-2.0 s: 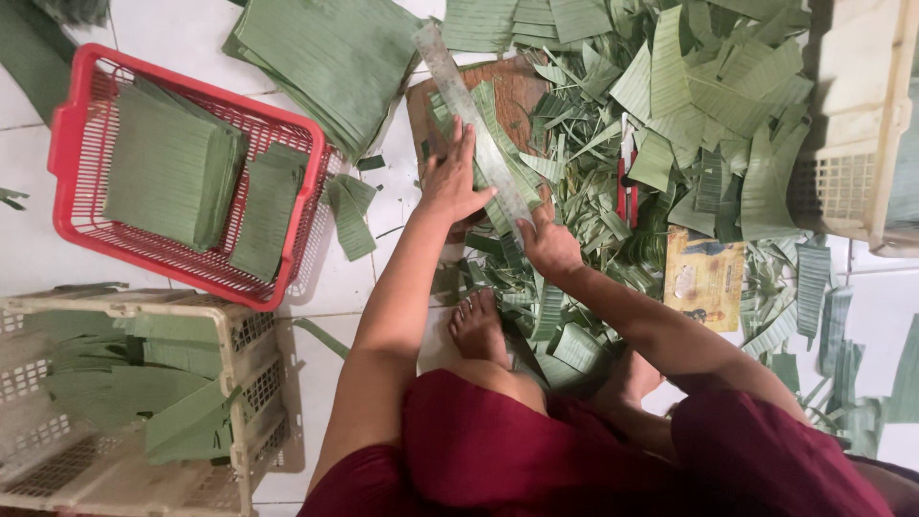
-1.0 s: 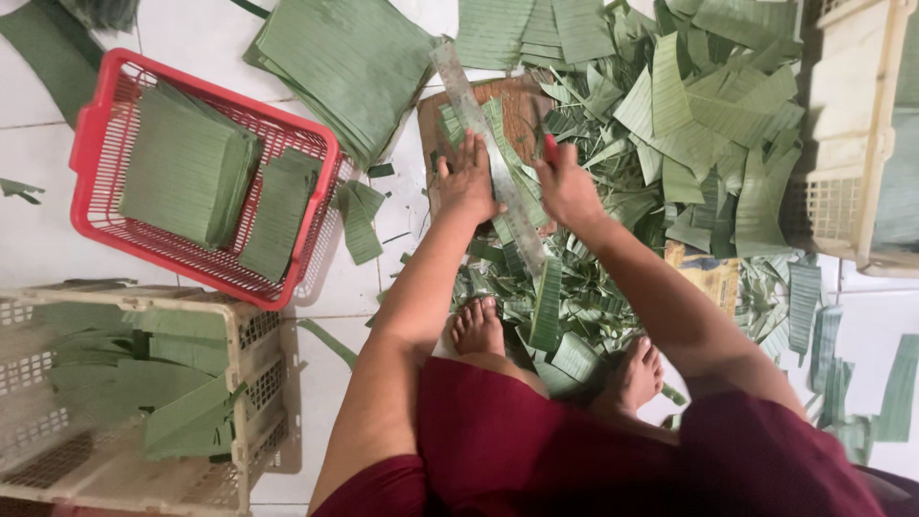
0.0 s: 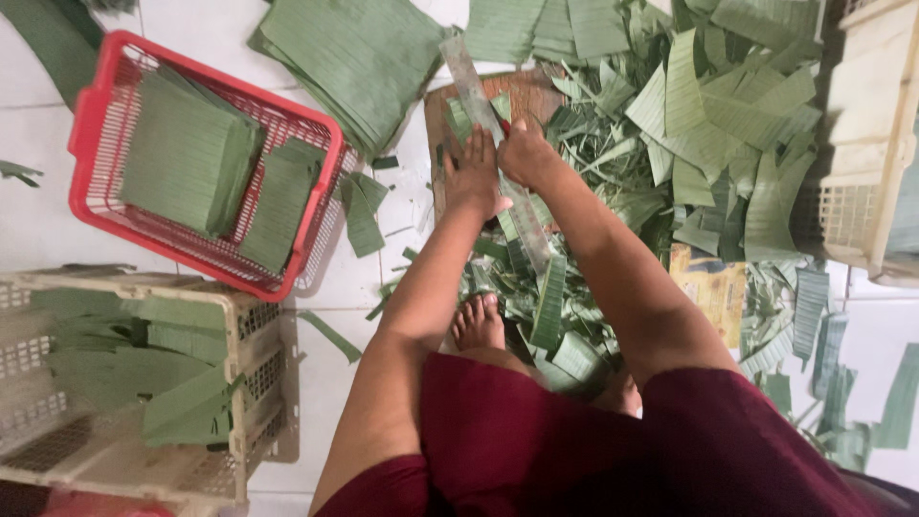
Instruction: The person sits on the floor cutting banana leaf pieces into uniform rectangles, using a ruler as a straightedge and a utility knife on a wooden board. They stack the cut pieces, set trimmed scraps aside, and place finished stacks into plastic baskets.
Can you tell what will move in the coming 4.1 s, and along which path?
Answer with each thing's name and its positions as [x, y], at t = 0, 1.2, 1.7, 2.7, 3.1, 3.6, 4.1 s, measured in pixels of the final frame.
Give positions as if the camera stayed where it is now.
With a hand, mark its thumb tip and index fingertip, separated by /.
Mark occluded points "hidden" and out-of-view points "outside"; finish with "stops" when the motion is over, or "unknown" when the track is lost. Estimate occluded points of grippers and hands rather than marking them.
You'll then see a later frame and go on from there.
red utility knife: [504, 126] [536, 158] [501, 119] [514, 126] [505, 123] [560, 225] [501, 117]
right hand: [499, 136]/[518, 125] [540, 188]/[551, 173] [497, 133]/[517, 121] [509, 140]/[530, 123] [502, 138]/[526, 115] [569, 251]/[580, 241] [489, 127]/[516, 113]

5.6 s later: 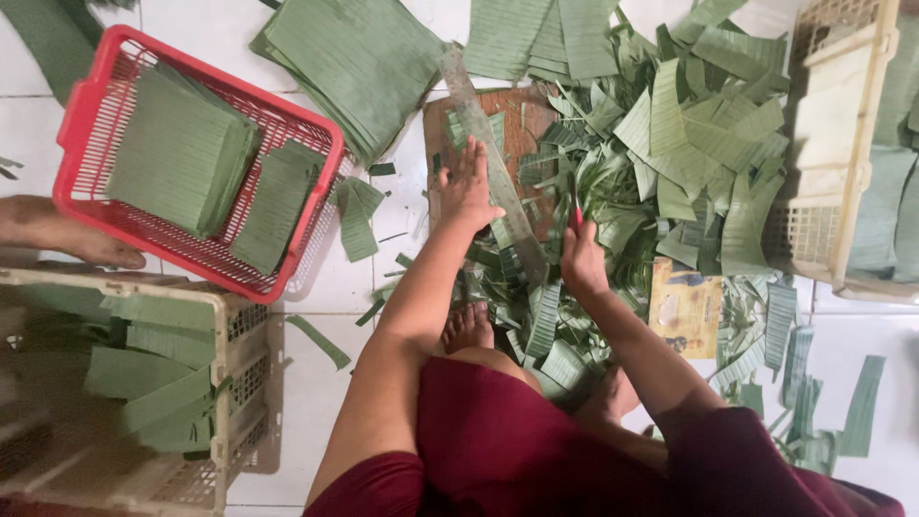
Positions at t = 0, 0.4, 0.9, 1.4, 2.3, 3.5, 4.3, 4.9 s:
long metal ruler: [495, 165] [495, 165] [494, 164] [494, 164] [536, 129] stops
red utility knife: [577, 215] [518, 166] [517, 152] [590, 176] [600, 196] stops
stack of narrow banana leaf strips: [478, 165] [477, 162] [476, 161] [473, 169] [480, 144] [512, 126] [473, 150] [425, 115]
left hand: [502, 214]/[478, 141] [499, 214]/[475, 142] [499, 214]/[477, 142] [500, 217]/[477, 141] [502, 221]/[474, 140] [499, 214]/[450, 142] [456, 137]/[465, 122] [390, 100]/[390, 83]
right hand: [563, 230]/[570, 226] [513, 178]/[526, 167] [519, 162]/[531, 156] [579, 183]/[596, 182] [479, 180]/[510, 150] [513, 169]/[542, 124] [482, 191]/[514, 118] [519, 226]/[514, 214]

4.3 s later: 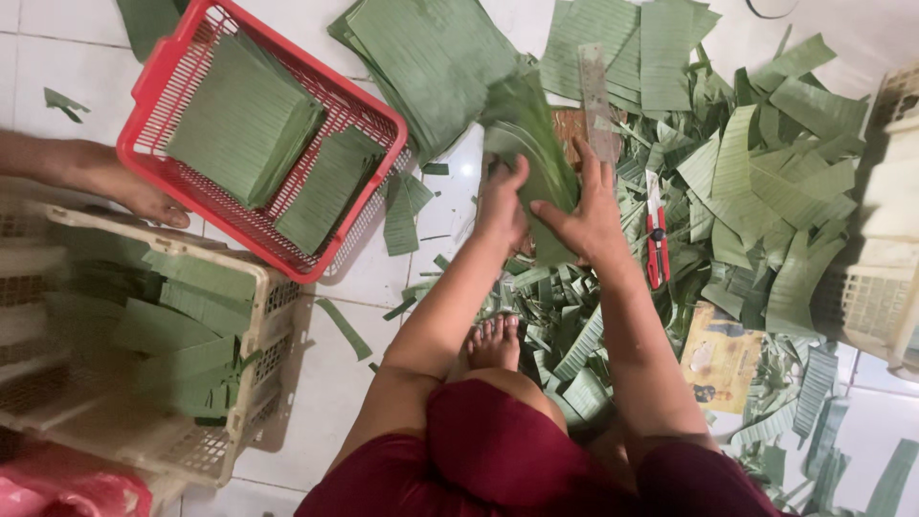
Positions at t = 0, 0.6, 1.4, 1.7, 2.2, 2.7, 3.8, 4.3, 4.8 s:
stack of narrow banana leaf strips: [534, 165] [494, 123] [187, 316] [205, 292] [207, 269] hidden hidden hidden hidden
bunch of large leaf offcuts: [764, 187] [764, 187] [764, 187] [764, 187] [764, 187] [764, 187] [754, 210] [767, 204] [789, 215]
left hand: [521, 150]/[529, 136] [466, 105]/[465, 86] [162, 310]/[163, 323] [185, 287]/[178, 309] [152, 244]/[115, 300] [467, 113]/[427, 46] [565, 226]/[565, 206] [532, 181]/[527, 166] [529, 174]/[523, 157]
right hand: [538, 208]/[584, 141] [563, 247]/[560, 235] [575, 249]/[573, 224] [570, 255]/[570, 230] [551, 269]/[554, 246] [665, 196]/[667, 188] [701, 222]/[741, 167] [769, 191]/[813, 167] [665, 48]/[697, 50]

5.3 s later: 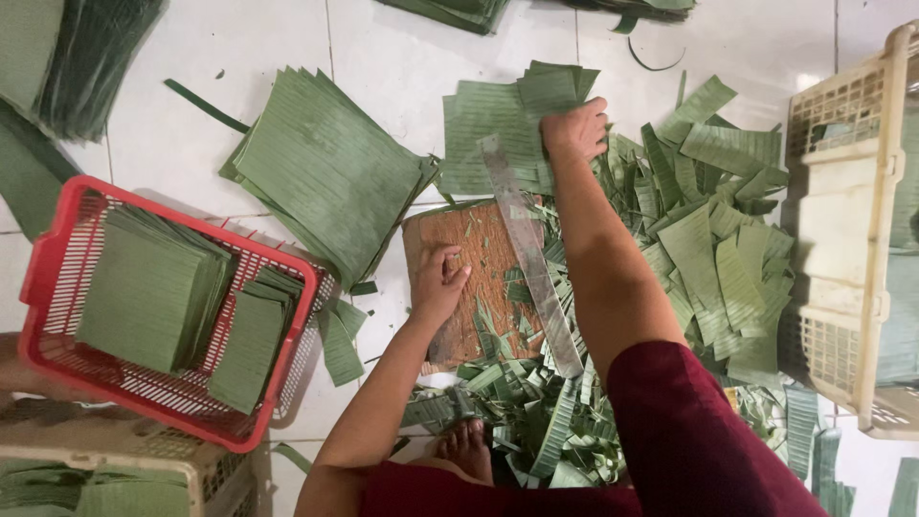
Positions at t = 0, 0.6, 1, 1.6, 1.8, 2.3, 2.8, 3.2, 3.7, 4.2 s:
stack of wide banana leaf pieces: [554, 95] [606, 58] [568, 81] [545, 111] [544, 113] [488, 184] [462, 250] [476, 260] [476, 262] [478, 246]
left hand: [468, 268]/[457, 250] [468, 270]/[458, 249] [469, 271]/[458, 249] [470, 273]/[458, 248] [471, 272]/[459, 248] [449, 257]/[421, 228] [457, 276]/[424, 219] [447, 260]/[439, 252] [442, 272]/[440, 261] [440, 256]/[428, 244]
right hand: [551, 118]/[597, 99] [618, 52]/[639, 26] [598, 99]/[609, 78] [538, 135]/[588, 111] [547, 126]/[582, 102] [530, 210]/[522, 182] [464, 281]/[465, 240] [517, 274]/[500, 236] [514, 282]/[516, 263] [517, 277]/[527, 267]

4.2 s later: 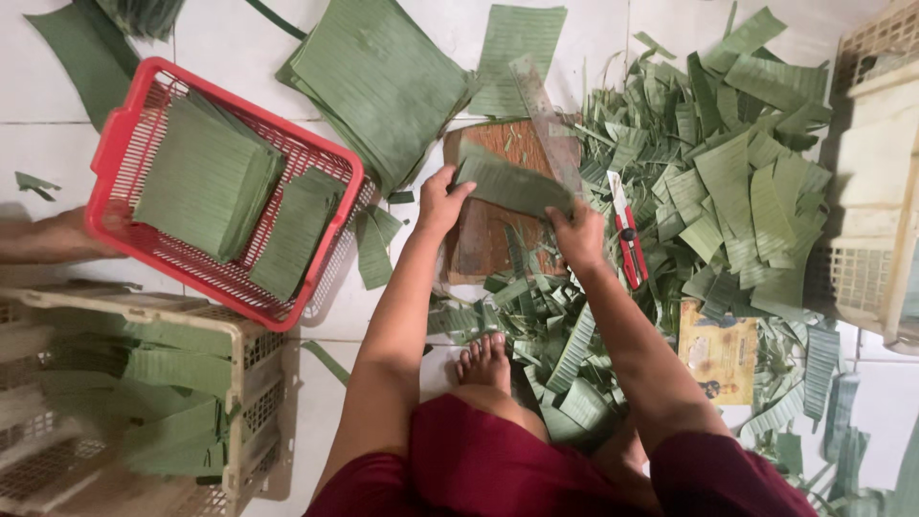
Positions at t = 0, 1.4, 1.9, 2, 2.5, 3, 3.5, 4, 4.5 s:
long metal ruler: [560, 155] [560, 155] [560, 155] [560, 155] [567, 171] [507, 222] [502, 217] [506, 221] [516, 224]
left hand: [478, 179]/[467, 167] [486, 160]/[480, 119] [497, 204]/[495, 176] [503, 225]/[492, 174] [508, 250]/[491, 175] [511, 249]/[493, 176] [510, 251]/[506, 174] stops
right hand: [549, 208]/[559, 200] [528, 230]/[536, 220] [518, 236]/[531, 223] [523, 242]/[530, 233] [578, 246]/[603, 234] [557, 272]/[566, 266] [546, 274]/[561, 268] [547, 272]/[563, 269] [613, 246]/[634, 232]

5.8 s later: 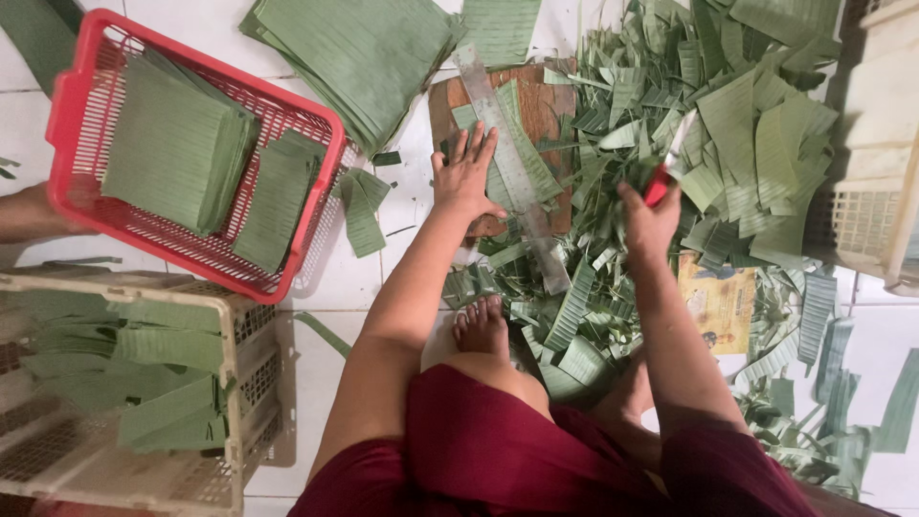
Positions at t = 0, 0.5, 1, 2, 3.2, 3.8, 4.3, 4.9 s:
red utility knife: [665, 168] [558, 187] [697, 159] [578, 204] [563, 215] stops
right hand: [627, 188]/[651, 180] [530, 210]/[540, 196] [665, 165]/[684, 149] [574, 227]/[585, 216] [546, 238]/[570, 227] stops

